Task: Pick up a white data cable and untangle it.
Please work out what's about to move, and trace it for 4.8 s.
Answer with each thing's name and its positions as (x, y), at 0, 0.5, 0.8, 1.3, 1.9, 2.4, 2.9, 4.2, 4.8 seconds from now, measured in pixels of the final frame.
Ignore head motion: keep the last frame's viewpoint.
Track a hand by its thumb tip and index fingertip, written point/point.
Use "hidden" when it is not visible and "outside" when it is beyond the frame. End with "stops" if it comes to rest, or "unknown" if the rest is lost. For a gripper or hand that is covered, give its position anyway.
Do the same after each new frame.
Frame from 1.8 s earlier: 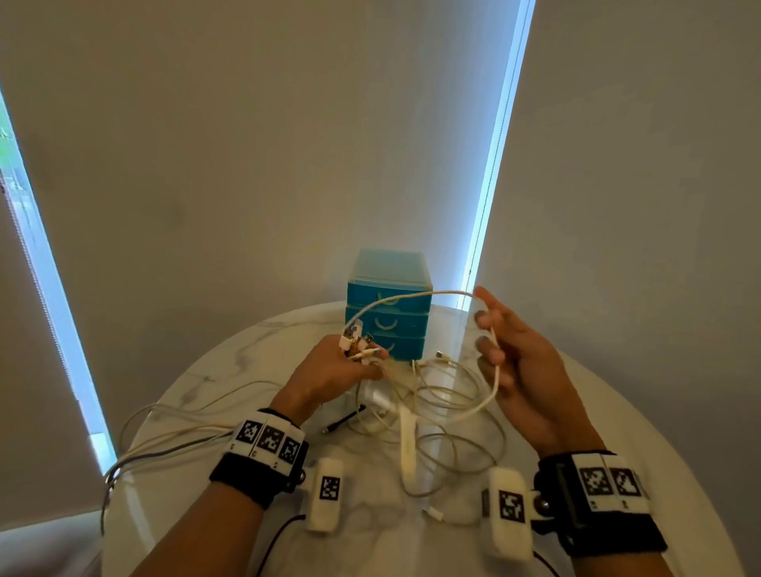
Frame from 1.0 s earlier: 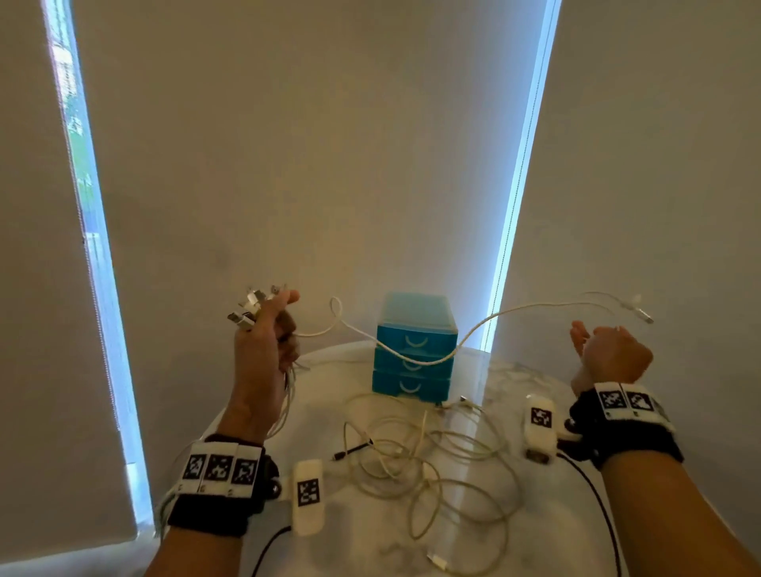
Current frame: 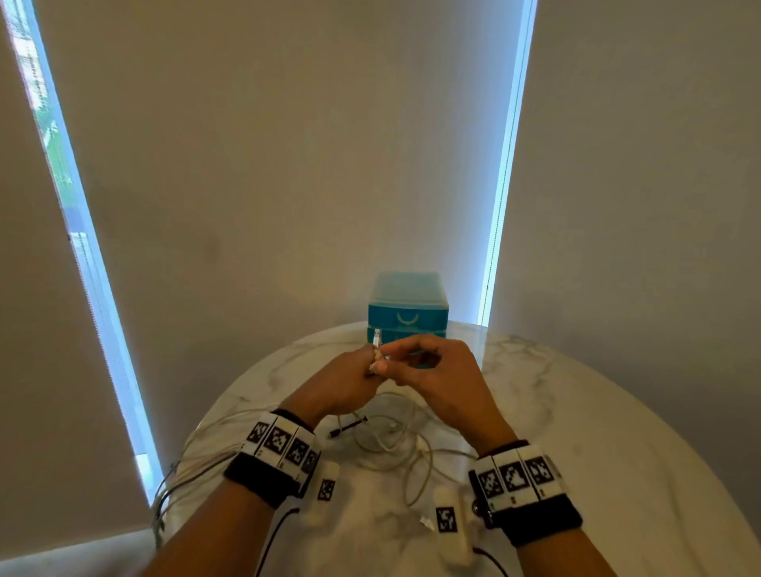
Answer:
bundle of data cables: (366, 366) (393, 365) (384, 355) (372, 339) (401, 418) (391, 364) (340, 346) (363, 353) (353, 341)
white data cable: (220, 419) (268, 403) (273, 402) (257, 406) hidden hidden hidden hidden hidden
white data cable: (386, 434) (386, 434) (386, 434) (386, 434) (448, 406) (457, 396) (399, 378) (429, 395) (415, 371)
left hand: (394, 365)/(409, 354) (420, 377)/(426, 367) (415, 364)/(409, 363) (407, 340)/(399, 341) (404, 471)/(397, 453) (417, 376)/(417, 387) (338, 307)/(354, 342) (402, 364)/(401, 359) (379, 335)/(391, 346)
right hand: (379, 363)/(386, 347) (400, 358)/(403, 331) (404, 356)/(403, 340) (447, 347)/(450, 355) (475, 391)/(484, 389) (518, 362)/(515, 354) (403, 375)/(400, 360) (443, 334)/(433, 324) (391, 396)/(394, 375)

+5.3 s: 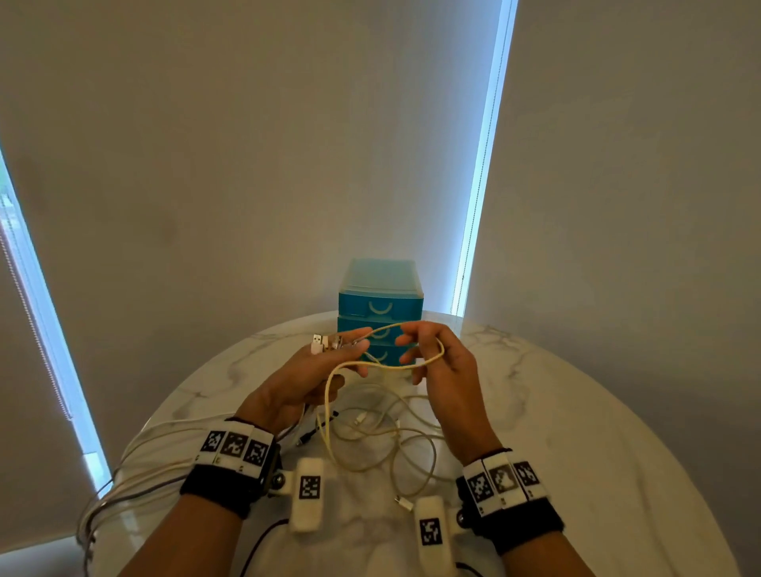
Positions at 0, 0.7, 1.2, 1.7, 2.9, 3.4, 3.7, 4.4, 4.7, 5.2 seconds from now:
bundle of data cables: (327, 345) (323, 362) (304, 330) (177, 301) (223, 297) (261, 279) (241, 272) (338, 350) (349, 372) (349, 371)
white data cable: (386, 365) (343, 440) (428, 373) (345, 389) (360, 407) (293, 326) (69, 356) (233, 398) (242, 398) (240, 397)
white data cable: (408, 450) (408, 450) (408, 450) (408, 450) (408, 450) (408, 450) (408, 450) (388, 444) (422, 422) (427, 439)
left hand: (362, 339)/(371, 332) (358, 379)/(345, 383) (336, 317)/(341, 330) (193, 257)/(215, 291) (253, 263)/(264, 294) (296, 248)/(301, 280) (281, 244)/(274, 274) (376, 356)/(360, 364) (392, 373)/(376, 393) (388, 378)/(377, 388)
right hand: (430, 328)/(406, 333) (402, 335)/(384, 337) (521, 321)/(524, 327) (364, 253)/(348, 251) (360, 393)/(368, 395) (283, 258)/(279, 260) (354, 305)/(347, 306) (378, 426)/(392, 438) (435, 356)/(409, 380) (420, 480)/(427, 459)

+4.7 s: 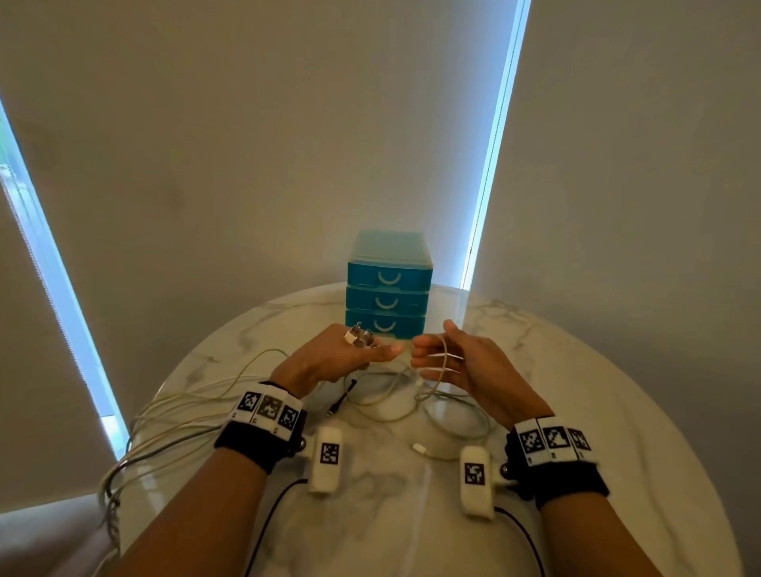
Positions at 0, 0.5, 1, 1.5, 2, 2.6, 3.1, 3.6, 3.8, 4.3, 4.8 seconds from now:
bundle of data cables: (359, 338) (359, 338) (339, 315) (321, 300) (263, 290) (264, 288) (299, 285) (376, 333) (341, 307) (307, 286) (331, 303)
white data cable: (430, 387) (437, 403) (461, 375) (390, 359) (425, 324) (431, 300) (430, 333) (417, 333) (403, 308) (380, 314) (419, 280)
left hand: (402, 340)/(386, 359) (398, 344)/(386, 355) (375, 311)/(365, 326) (339, 261)/(359, 291) (282, 260)/(285, 287) (286, 260)/(294, 279) (336, 266)/(331, 289) (420, 351)/(414, 351) (394, 326)/(385, 331) (357, 291)/(352, 301) (374, 300)/(372, 312)
right hand: (445, 324)/(418, 348) (427, 441)/(434, 423) (512, 300)/(519, 295) (367, 348)/(371, 337) (450, 334)/(455, 334) (488, 301)/(497, 276) (477, 299)/(475, 289) (436, 306)/(445, 291) (475, 306)/(467, 301) (387, 380)/(378, 370) (480, 295)/(483, 285)

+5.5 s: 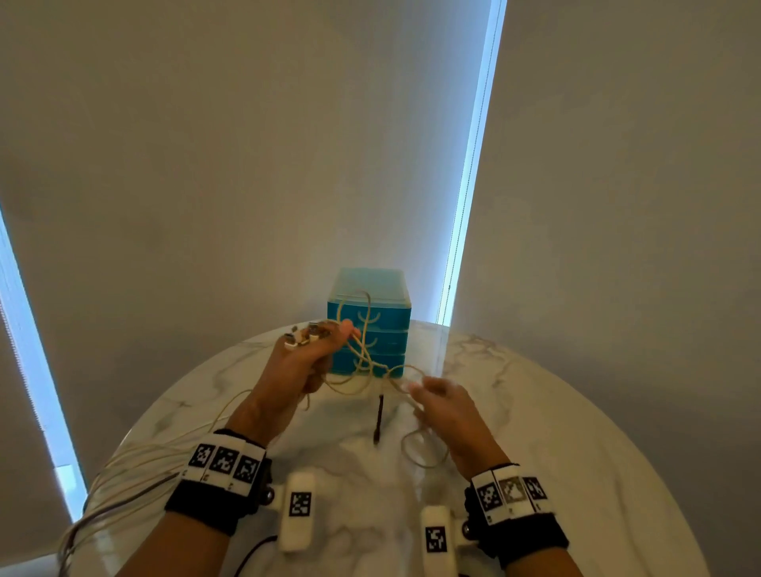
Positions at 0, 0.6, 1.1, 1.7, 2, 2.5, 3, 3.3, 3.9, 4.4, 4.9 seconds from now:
bundle of data cables: (303, 337) (292, 331) (301, 341) (287, 338) (288, 343) (304, 344) (340, 374) (286, 337) (277, 337) (255, 327) (254, 327)
white data cable: (360, 351) (357, 345) (370, 361) (315, 291) (330, 340) (335, 365) (347, 355) (373, 361) (390, 315) (495, 271) (346, 349)
white cable with black plug: (410, 410) (431, 422) (404, 413) stops
left hand: (344, 323)/(355, 334) (330, 316)/(343, 329) (343, 335)/(355, 341) (322, 336)/(326, 349) (321, 344)/(314, 361) (337, 333)/(344, 343) (371, 379)/(374, 385) (304, 308)/(343, 324) (279, 298)/(324, 327) (256, 288)/(297, 320) (274, 291)/(302, 319)
right hand: (407, 378)/(410, 386) (402, 358)/(397, 357) (488, 329)/(480, 324) (322, 273)/(308, 265) (365, 321)/(354, 309) (351, 400)/(341, 402) (341, 333)/(344, 342) (484, 311)/(478, 289) (421, 304)/(403, 324) (422, 243)/(417, 242) (377, 295)/(376, 286)

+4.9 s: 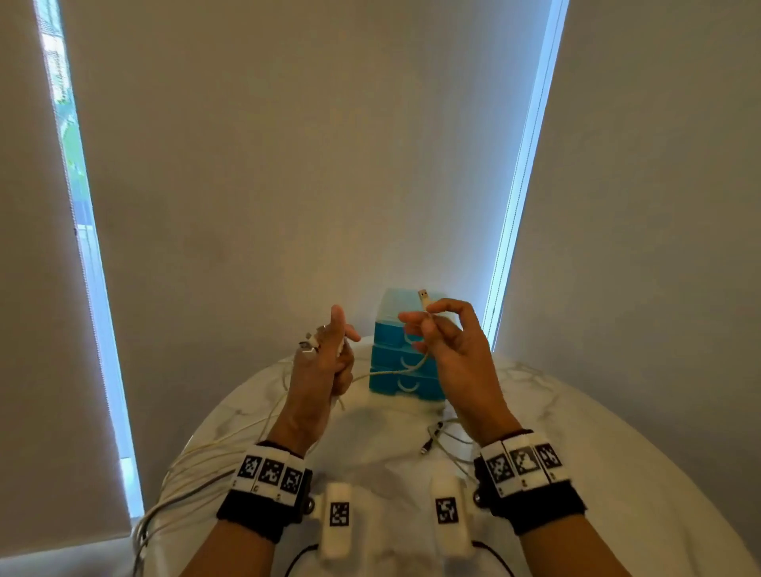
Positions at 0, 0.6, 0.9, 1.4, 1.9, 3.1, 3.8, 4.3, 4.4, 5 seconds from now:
bundle of data cables: (314, 345) (357, 359) (319, 342) (365, 362) (382, 376) (407, 425) (340, 357) (303, 346) (272, 348) (305, 349)
white data cable: (398, 371) (371, 425) (352, 397) (342, 430) hidden (339, 391) (345, 397) stops
white cable with black plug: (454, 440) (454, 440) (454, 440) (480, 467) (475, 463) (479, 404) (434, 398) (432, 382) (429, 360) (454, 361)
left hand: (334, 312)/(357, 339) (394, 351)/(383, 372) (343, 318)/(351, 340) (397, 346)/(387, 376) (421, 368)/(412, 390) (449, 450)/(438, 458) (371, 343)/(374, 349) (331, 322)/(345, 321) (299, 319)/(309, 316) (337, 330)/(346, 335)
right hand: (429, 319)/(429, 311) (366, 405)/(390, 390) (398, 403)/(394, 388) (468, 436)/(469, 441) (482, 419)/(490, 405) (552, 367)/(532, 356) (471, 408)/(467, 412) (458, 428)/(448, 429) (482, 410)/(475, 412) (522, 412)/(528, 373)

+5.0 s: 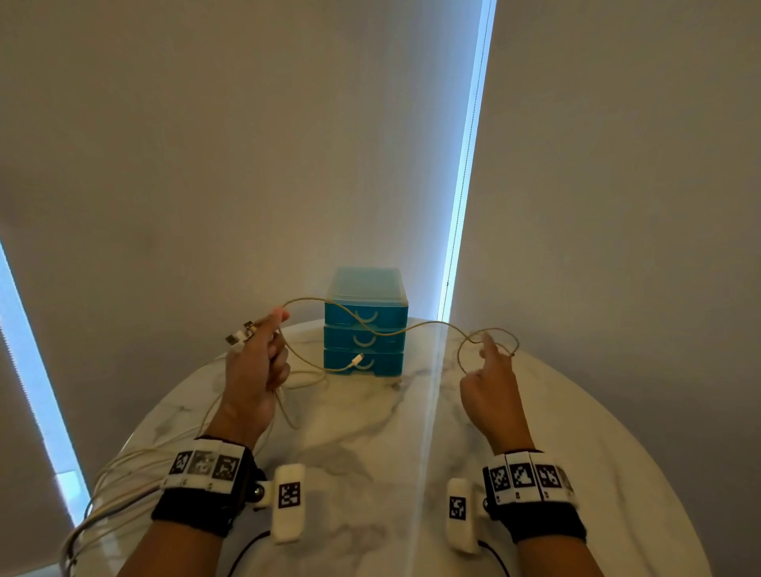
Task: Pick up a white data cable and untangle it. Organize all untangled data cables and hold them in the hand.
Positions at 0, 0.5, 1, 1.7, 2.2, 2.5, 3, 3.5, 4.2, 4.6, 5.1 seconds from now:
bundle of data cables: (244, 335) (291, 343) (302, 350) (277, 336) (244, 335) (269, 333) (351, 382) (235, 343) (223, 345) (226, 344) (236, 324)
white cable with black plug: (386, 332) (392, 375) (397, 368) (384, 388) (394, 364) (412, 382) (395, 392) (390, 347) (374, 409) (372, 395) (400, 357)
left hand: (277, 313)/(288, 318) (329, 330)/(337, 341) (336, 334)/(330, 358) (300, 315)/(310, 336) (252, 305)/(273, 322) (304, 311)/(301, 336) (390, 391)/(381, 400) (262, 332)/(265, 343) (248, 331)/(251, 346) (253, 332)/(254, 348) (266, 304)/(268, 328)
right hand: (470, 377)/(475, 341) (341, 429)/(346, 405) (440, 363)/(446, 343) (321, 436)/(328, 420) (451, 348)/(449, 353) (448, 347)/(451, 333) (398, 351)/(393, 336) (502, 361)/(503, 362) (475, 368)/(453, 375) (444, 375)/(436, 374) (405, 260)/(402, 245)

